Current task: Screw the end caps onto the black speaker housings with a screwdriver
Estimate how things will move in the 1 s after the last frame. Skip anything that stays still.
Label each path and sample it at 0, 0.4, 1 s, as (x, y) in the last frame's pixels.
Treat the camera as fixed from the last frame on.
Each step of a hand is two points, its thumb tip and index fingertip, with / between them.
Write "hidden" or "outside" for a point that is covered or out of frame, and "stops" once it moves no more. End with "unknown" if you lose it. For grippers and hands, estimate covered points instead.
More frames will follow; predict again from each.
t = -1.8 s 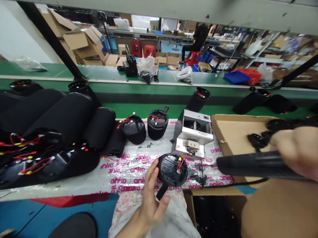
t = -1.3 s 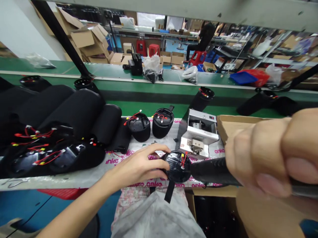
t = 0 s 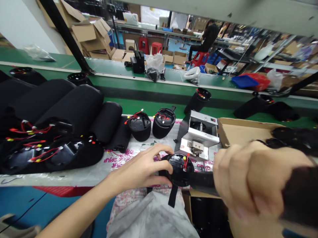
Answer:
black electric screwdriver: (258, 188) (293, 156) (291, 145)
black speaker housing with strap: (177, 171) (171, 161) (170, 160)
left hand: (172, 184)/(170, 174) (168, 175)/(161, 167) (169, 177)/(164, 160)
right hand: (284, 206)/outside outside/(286, 150) outside/(256, 132)

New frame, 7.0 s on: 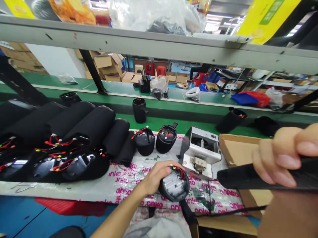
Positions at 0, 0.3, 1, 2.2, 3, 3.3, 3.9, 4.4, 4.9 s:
black electric screwdriver: hidden (258, 187) (235, 173) (225, 169) (207, 159) (207, 150) (263, 169) (238, 160) (242, 170)
black speaker housing with strap: (174, 184) (175, 185) (175, 185) (176, 185) (175, 186) (175, 185) (175, 181) (174, 179) (181, 178)
left hand: (172, 168)/(183, 172) (175, 169)/(186, 174) (176, 168)/(185, 175) (176, 168)/(186, 174) (175, 170)/(183, 175) (175, 168)/(183, 173) (169, 165)/(179, 165) (166, 175)/(167, 160) (173, 167)/(182, 163)

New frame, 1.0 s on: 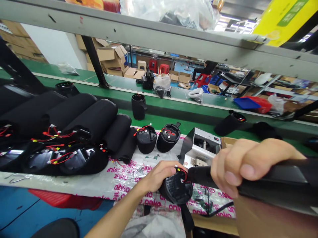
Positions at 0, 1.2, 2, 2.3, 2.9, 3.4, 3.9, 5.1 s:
black electric screwdriver: (261, 182) (247, 175) (226, 163) (225, 153) (276, 176) (246, 164) (261, 177) (230, 141)
black speaker housing with strap: (177, 186) (177, 186) (177, 186) (177, 186) (176, 181) (175, 179) (183, 179) (181, 180)
left hand: (179, 168)/(187, 175) (178, 168)/(188, 175) (178, 170)/(185, 176) (177, 168)/(185, 174) (172, 164)/(181, 165) (168, 175)/(168, 159) (175, 167)/(184, 164) (189, 207)/(182, 163)
right hand: (299, 177)/(246, 179) (260, 162)/(216, 168) (201, 159)/(189, 180) (233, 147)/(193, 172) outside/(253, 166) outside/(230, 159) (303, 173)/(263, 173) outside/(200, 149)

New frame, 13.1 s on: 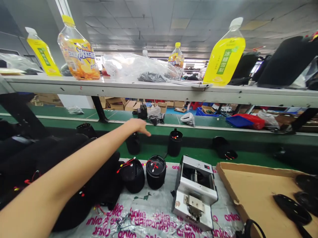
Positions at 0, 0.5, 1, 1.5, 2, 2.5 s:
black electric screwdriver: hidden hidden outside (234, 220) (208, 215) (174, 209)
black speaker housing with strap: (174, 143) (175, 139) (156, 190) (156, 232) (167, 235) (176, 237)

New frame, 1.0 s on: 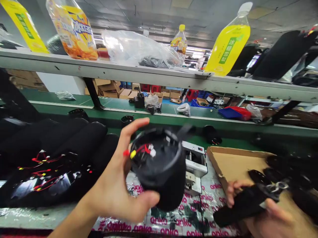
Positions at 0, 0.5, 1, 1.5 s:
black electric screwdriver: (246, 204) (225, 178) (208, 173) (186, 166)
black speaker housing with strap: (160, 165) (156, 200) (166, 201) (173, 203)
left hand: (159, 188)/(149, 123) (150, 222)/(151, 178) (156, 187)/(167, 179) (163, 181)/(175, 182)
right hand: (262, 199)/(236, 189) (264, 190)/(208, 172) unknown

